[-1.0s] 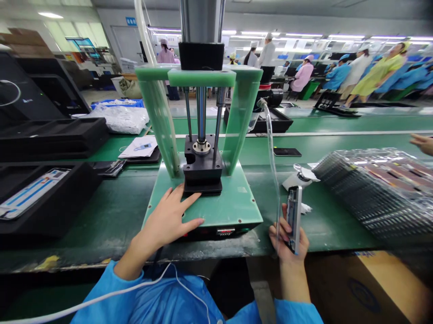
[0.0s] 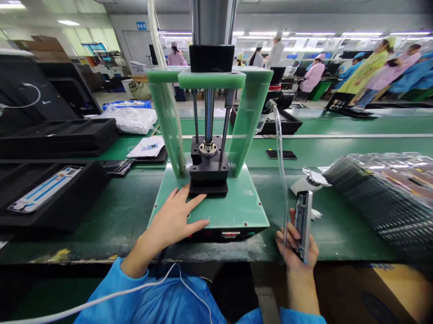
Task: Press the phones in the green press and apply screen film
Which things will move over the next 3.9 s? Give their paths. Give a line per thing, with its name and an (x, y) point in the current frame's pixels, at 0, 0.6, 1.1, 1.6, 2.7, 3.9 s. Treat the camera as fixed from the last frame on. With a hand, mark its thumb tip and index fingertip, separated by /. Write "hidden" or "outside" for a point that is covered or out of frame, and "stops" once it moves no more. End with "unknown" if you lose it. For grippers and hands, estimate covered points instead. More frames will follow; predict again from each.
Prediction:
black-screen phone with yellow tab: (304, 226) (304, 226) (308, 228) hidden (205, 174) hidden
black-screen phone with yellow tab: hidden hidden hidden (206, 181) (146, 199) (176, 256)
left hand: (206, 221)/(204, 194) (206, 222)/(204, 194) (212, 207)/(207, 187) (200, 185)/(203, 178) (162, 245)/(148, 206) (134, 250)/(145, 238)

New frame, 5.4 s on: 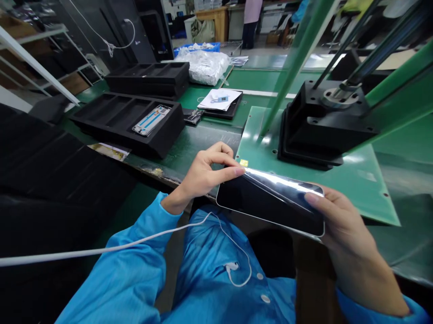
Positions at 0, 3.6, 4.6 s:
black-screen phone with yellow tab: hidden (269, 176) (427, 172)
left hand: (246, 171)/(243, 174) (292, 144)/(264, 154) (284, 181)/(295, 159)
right hand: (302, 193)/(288, 188) (290, 228)/(289, 199) (424, 189)/(432, 173)

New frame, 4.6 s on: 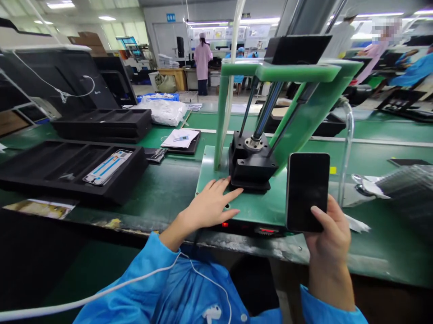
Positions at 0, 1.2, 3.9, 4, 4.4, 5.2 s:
right hand: (309, 204)/(312, 191) (313, 204)/(314, 189) (319, 204)/(314, 185) stops

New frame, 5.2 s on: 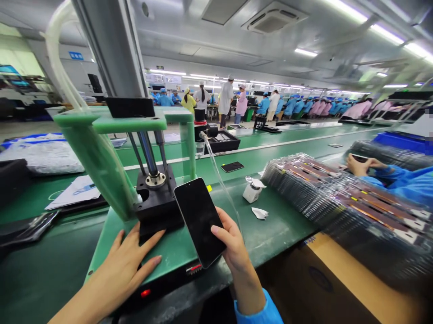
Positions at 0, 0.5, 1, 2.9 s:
black-screen phone with yellow tab: (200, 221) (200, 222) (203, 221) (218, 242)
right hand: (211, 226)/(205, 208) (209, 227)/(205, 210) (210, 226)/(208, 210) (224, 243)/(216, 223)

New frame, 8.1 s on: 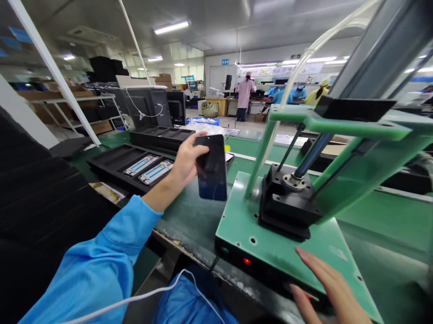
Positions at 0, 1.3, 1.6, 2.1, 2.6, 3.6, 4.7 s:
black-screen phone with yellow tab: (212, 167) (336, 253) (336, 254) (334, 253) (332, 253) (328, 252) (328, 249)
left hand: (209, 151)/(207, 135) (265, 240)/(272, 227) (267, 243)/(273, 227) (266, 244)/(271, 228) (265, 248)/(273, 228) (268, 253)/(273, 227) unknown
right hand: (286, 280)/(290, 249) (340, 263)/(334, 248) (340, 265)/(334, 249) (340, 264)/(330, 248) (339, 265)/(329, 248) (340, 267)/(327, 247) (350, 274)/(336, 257)

